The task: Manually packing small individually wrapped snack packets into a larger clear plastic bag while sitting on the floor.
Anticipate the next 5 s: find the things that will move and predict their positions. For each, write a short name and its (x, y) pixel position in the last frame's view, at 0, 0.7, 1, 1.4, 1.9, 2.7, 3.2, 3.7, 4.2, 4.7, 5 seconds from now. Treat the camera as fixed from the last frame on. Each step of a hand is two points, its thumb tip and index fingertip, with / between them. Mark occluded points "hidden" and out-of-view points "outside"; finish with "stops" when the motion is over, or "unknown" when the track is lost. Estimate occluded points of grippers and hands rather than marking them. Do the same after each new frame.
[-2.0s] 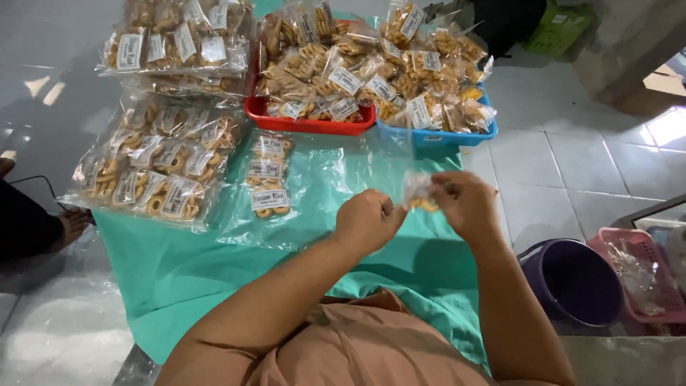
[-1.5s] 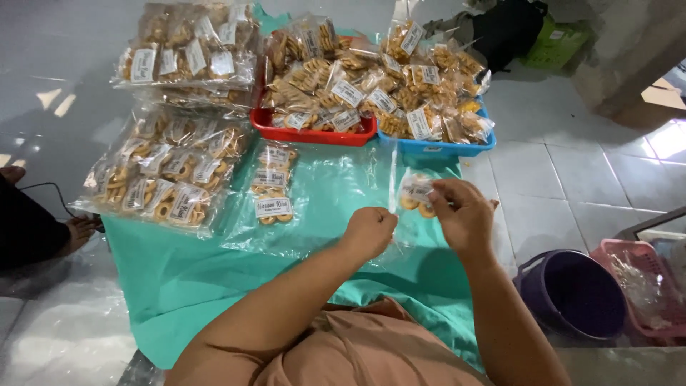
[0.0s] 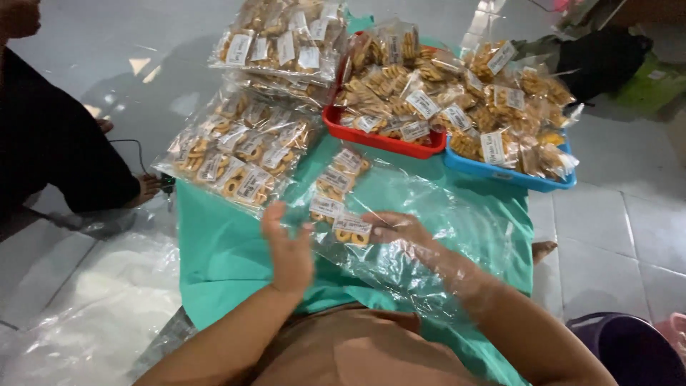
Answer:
large clear plastic bag: (402, 236) (393, 237) (398, 242) (396, 245) (397, 241) (401, 244) (407, 262) (409, 258) (407, 255) (410, 253) (425, 257)
small labeled packet of ring snacks: (352, 228) (325, 230) (334, 231) (312, 224) (305, 217) (315, 220) (334, 209) (331, 203) (327, 206) (329, 203) (324, 209)
left hand: (316, 229)/(287, 207) (314, 225)/(304, 224) (320, 226)/(308, 226) (319, 223)/(306, 225) (318, 225)/(309, 221) (327, 232)/(316, 225) (343, 221)/(335, 221) (338, 225)/(330, 221) (347, 230)/(334, 221) (326, 226)/(315, 221) (388, 206)/(398, 186)
right hand: (374, 233)/(370, 213) (351, 235)/(335, 212) (367, 237)/(354, 218) (360, 234)/(342, 218) (336, 249)/(323, 239) (353, 247)/(341, 229) (358, 241)/(354, 224) (368, 232)/(359, 213) (358, 241)/(350, 218) (398, 282)/(386, 246) (453, 307)/(444, 271)

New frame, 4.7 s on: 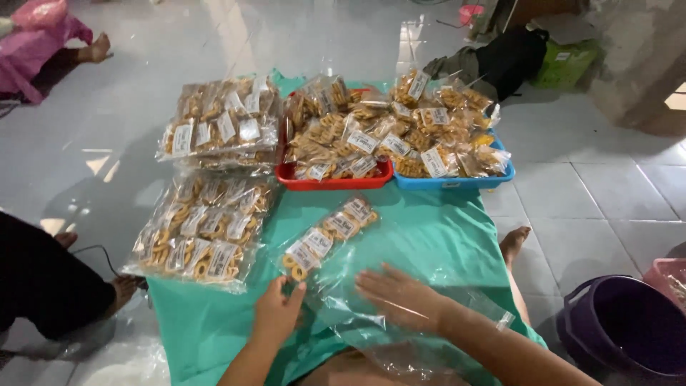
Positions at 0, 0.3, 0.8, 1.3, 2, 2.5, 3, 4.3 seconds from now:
large clear plastic bag: (386, 284) (401, 283) (388, 271) (358, 251) stops
small labeled packet of ring snacks: (299, 259) (296, 266) (290, 277) (284, 288) stops
left hand: (299, 284)/(288, 282) (350, 247)/(353, 226) (360, 250)/(349, 228) (358, 244)/(338, 218) (365, 246)/(347, 221) (363, 246)/(345, 221) stops
right hand: (382, 317)/(359, 286) (444, 324)/(423, 290) (493, 296)/(482, 276) (409, 257)/(403, 229) (405, 235)/(406, 215) (417, 230)/(421, 211) stops

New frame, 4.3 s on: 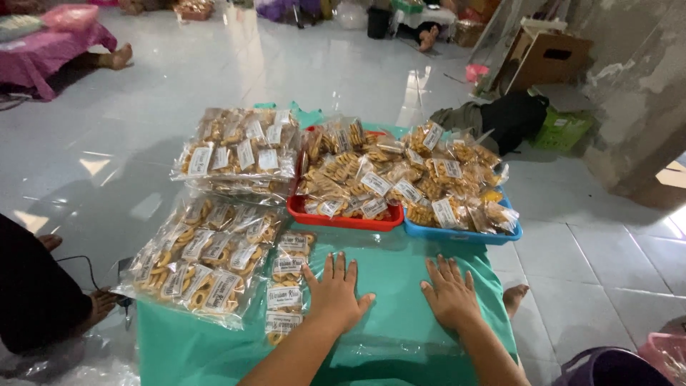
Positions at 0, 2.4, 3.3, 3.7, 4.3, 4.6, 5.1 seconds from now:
small labeled packet of ring snacks: (374, 181) (374, 181) (374, 187) (396, 260) (391, 313) (398, 337) (394, 333)
left hand: (371, 292)/(351, 261) (374, 295)/(353, 263) (376, 288)/(348, 252) (365, 276)/(351, 243) (387, 321)/(368, 273) (397, 350)/(383, 284) (382, 322)/(386, 315)
right hand: (425, 282)/(431, 258) outside (378, 202)/(372, 186) (397, 279)/(404, 253) (400, 348)/(417, 309) (419, 349)/(430, 340) (413, 354)/(424, 341)

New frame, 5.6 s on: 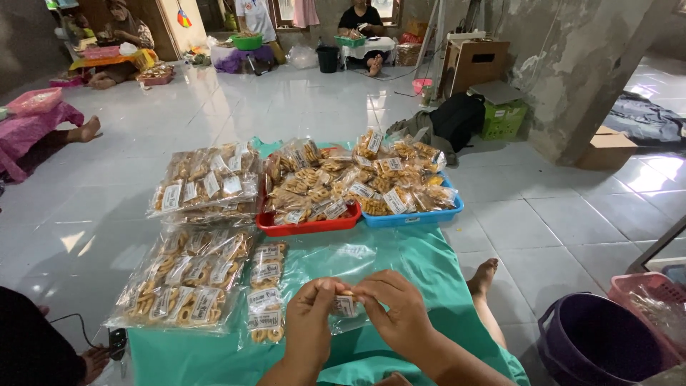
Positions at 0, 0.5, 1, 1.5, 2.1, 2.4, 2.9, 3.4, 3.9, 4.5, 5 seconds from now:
small labeled packet of ring snacks: (345, 301) (347, 299) (343, 292) (350, 286) (446, 233) (456, 247) (418, 244) (398, 252) (352, 257) (315, 251) (314, 250)
left hand: (327, 286)/(342, 290) (328, 293)/(330, 284) (345, 303)/(346, 280) (346, 293)/(349, 281) (403, 285)/(394, 264) (399, 288)/(388, 274) (398, 285)/(389, 265) (387, 283)/(380, 257) (386, 288)/(379, 255) (391, 296)/(383, 260) (317, 276)/(318, 266)
right hand: (360, 301)/(354, 293) (366, 296)/(359, 282) (363, 292)/(366, 259) (364, 295)/(352, 269) (465, 234)/(462, 220) (470, 243)/(486, 227) (432, 239)/(432, 238) (419, 247)/(412, 241) (383, 250)/(370, 245) (375, 257)/(335, 245) (330, 270)/(324, 258)

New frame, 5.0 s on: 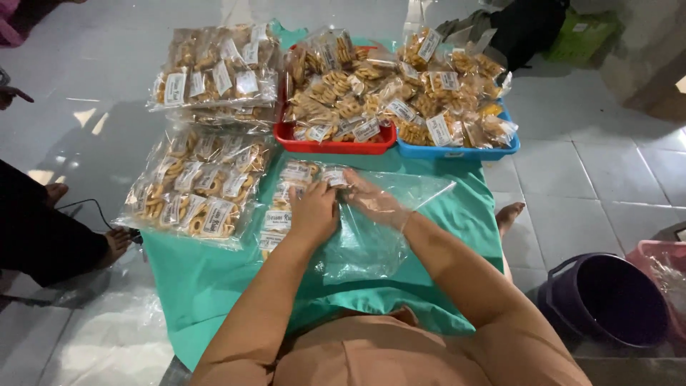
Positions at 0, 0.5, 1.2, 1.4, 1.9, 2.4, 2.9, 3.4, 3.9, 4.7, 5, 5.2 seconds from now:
small labeled packet of ring snacks: (364, 131) (364, 131) (364, 131) (364, 131) (364, 131) (364, 131) (364, 131) (329, 130) (372, 182) (399, 231) (407, 234) (417, 241)
left hand: (336, 205)/(337, 195) (335, 212)/(334, 191) (335, 213)/(339, 198) (334, 219)/(339, 201) (337, 220)/(338, 202) (337, 215)/(338, 195) (366, 232)/(358, 209) (368, 234)/(361, 208) (354, 192)/(341, 172) (395, 246)/(377, 196) (398, 246)/(387, 203) (403, 251)/(394, 210)
right hand: (350, 201)/(344, 186) (357, 194)/(346, 178) (355, 210)/(338, 192) (359, 209)/(342, 191) (358, 207)/(341, 187) (475, 221)/(468, 209) (373, 158)/(368, 154) (355, 135)/(346, 119) (414, 208)/(400, 191) (418, 244)/(429, 190) (421, 244)/(432, 183) (428, 248)/(427, 195)

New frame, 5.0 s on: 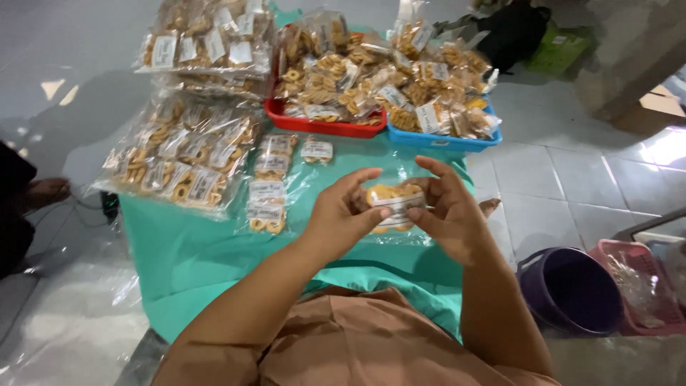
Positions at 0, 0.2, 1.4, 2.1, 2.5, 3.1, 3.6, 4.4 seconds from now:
small labeled packet of ring snacks: (394, 206) (402, 215) (460, 188) (412, 180) (366, 182) (308, 175) stops
left hand: (386, 214)/(377, 174) (391, 221)/(383, 182) (397, 220)/(389, 196) (396, 224)/(391, 192) (396, 227)/(393, 193) (366, 239)/(370, 195) (334, 217)/(324, 194) (332, 208)/(322, 191)
right hand: (408, 214)/(421, 157) (414, 220)/(415, 170) (471, 185)/(470, 180) (432, 181)/(419, 174) (398, 165)/(386, 169) (340, 187)/(321, 167) (338, 197)/(323, 188) (341, 188)/(329, 167)

